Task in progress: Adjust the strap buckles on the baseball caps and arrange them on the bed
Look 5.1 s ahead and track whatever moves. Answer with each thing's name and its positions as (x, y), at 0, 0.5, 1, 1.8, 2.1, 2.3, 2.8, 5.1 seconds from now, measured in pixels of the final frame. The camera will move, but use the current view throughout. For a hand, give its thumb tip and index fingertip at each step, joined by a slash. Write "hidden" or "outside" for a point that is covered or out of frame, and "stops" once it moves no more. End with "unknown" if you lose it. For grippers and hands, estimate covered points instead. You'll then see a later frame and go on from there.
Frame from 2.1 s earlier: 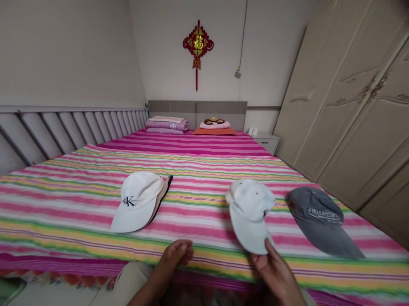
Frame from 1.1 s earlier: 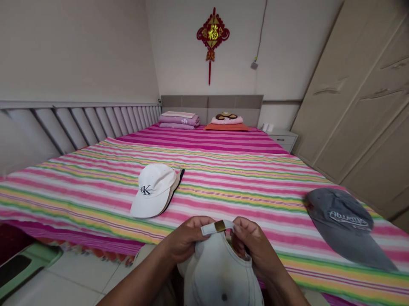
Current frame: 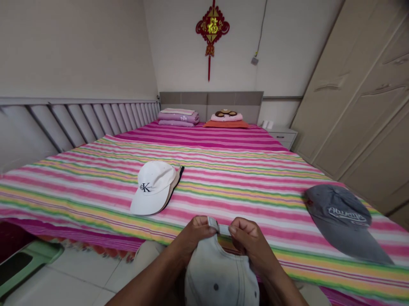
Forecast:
pale blue baseball cap: (219, 270) (219, 269) (211, 258) (211, 230) (210, 229) (203, 218) (180, 190) (148, 184)
left hand: (216, 230)/(214, 230) (207, 223)/(207, 229) (202, 207)/(205, 211) (185, 209)/(193, 205) (184, 240)/(193, 229) (177, 224)/(183, 223) (152, 199)/(155, 187) (137, 231)/(135, 228)
right hand: (230, 225)/(235, 238) (236, 215)/(243, 229) (231, 222)/(229, 224) (239, 192)/(239, 196) (245, 193)/(243, 194) (237, 203)/(235, 201) (244, 213)/(243, 210) (347, 238)/(359, 239)

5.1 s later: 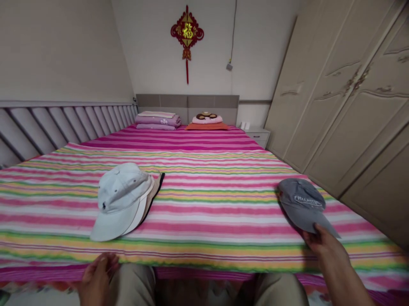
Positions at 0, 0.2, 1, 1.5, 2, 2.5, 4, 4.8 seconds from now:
grey "Always" baseball cap: (304, 205) (278, 197) outside hidden hidden hidden outside outside
left hand: (107, 256)/(105, 253) (152, 253)/(151, 248) (176, 265)/(193, 251) (202, 297)/(203, 294) (203, 286)/(197, 284) (195, 283)/(194, 294) (195, 279)/(196, 279) (173, 266)/(174, 272)
right hand: (311, 225)/(320, 225) (278, 218)/(283, 217) unknown

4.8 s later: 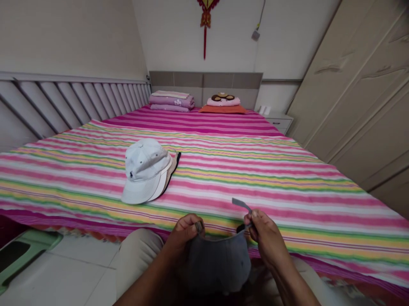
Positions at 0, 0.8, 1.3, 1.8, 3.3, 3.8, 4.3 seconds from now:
grey "Always" baseball cap: (219, 262) (196, 255) (197, 243) (168, 210) (148, 173) (151, 173) (156, 173)
left hand: (200, 227)/(199, 233) (187, 203)/(188, 204) (176, 222)/(182, 220) (143, 218)/(146, 212) (126, 172)/(131, 173) (135, 171)/(142, 171) (139, 173)/(148, 174)
right hand: (249, 210)/(246, 222) (207, 236)/(212, 237) (218, 220)/(216, 223) (177, 159)/(183, 162) unknown

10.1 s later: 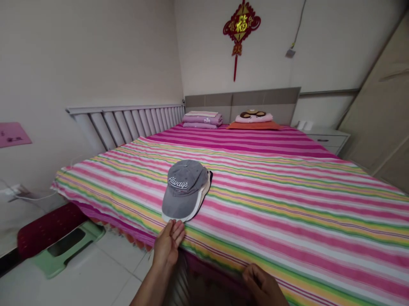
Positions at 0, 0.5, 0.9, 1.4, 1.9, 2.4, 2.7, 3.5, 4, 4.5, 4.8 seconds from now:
grey "Always" baseball cap: (183, 187) (180, 177) (197, 184) (259, 248) (273, 269) (270, 291) (270, 298) outside outside outside outside
left hand: (173, 222)/(175, 222) (174, 199)/(170, 198) (194, 218)/(190, 205) (230, 296)/(235, 282) (224, 236)/(239, 247) (228, 248)/(234, 238) (232, 244)/(240, 240) (249, 247)/(249, 248) (264, 265)/(262, 258) (268, 270)/(259, 257) (268, 271)/(264, 259)

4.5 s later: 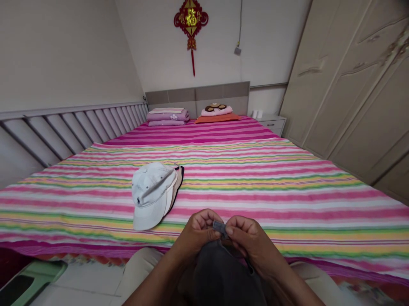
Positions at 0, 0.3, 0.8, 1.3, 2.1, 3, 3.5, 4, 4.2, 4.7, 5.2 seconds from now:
grey "Always" baseball cap: (224, 273) (222, 272) (221, 274) (219, 274) (220, 277) (222, 281) (223, 282) (221, 284) stops
left hand: (224, 233)/(219, 226) (226, 234)/(223, 226) (220, 230)/(218, 224) (220, 231)/(218, 224) (221, 235)/(222, 225) (224, 241)/(225, 241) (221, 240)/(223, 244) (223, 243)/(221, 239) (223, 245)/(220, 236) (221, 246)/(220, 240) (223, 246)/(222, 245)
right hand: (225, 224)/(229, 236) (227, 218)/(232, 233) (229, 219)/(235, 235) (225, 227)/(231, 244) (226, 225)/(224, 237) (223, 233)/(229, 232) (223, 231)/(225, 231) (221, 233)/(221, 235) (223, 230)/(227, 235) stops

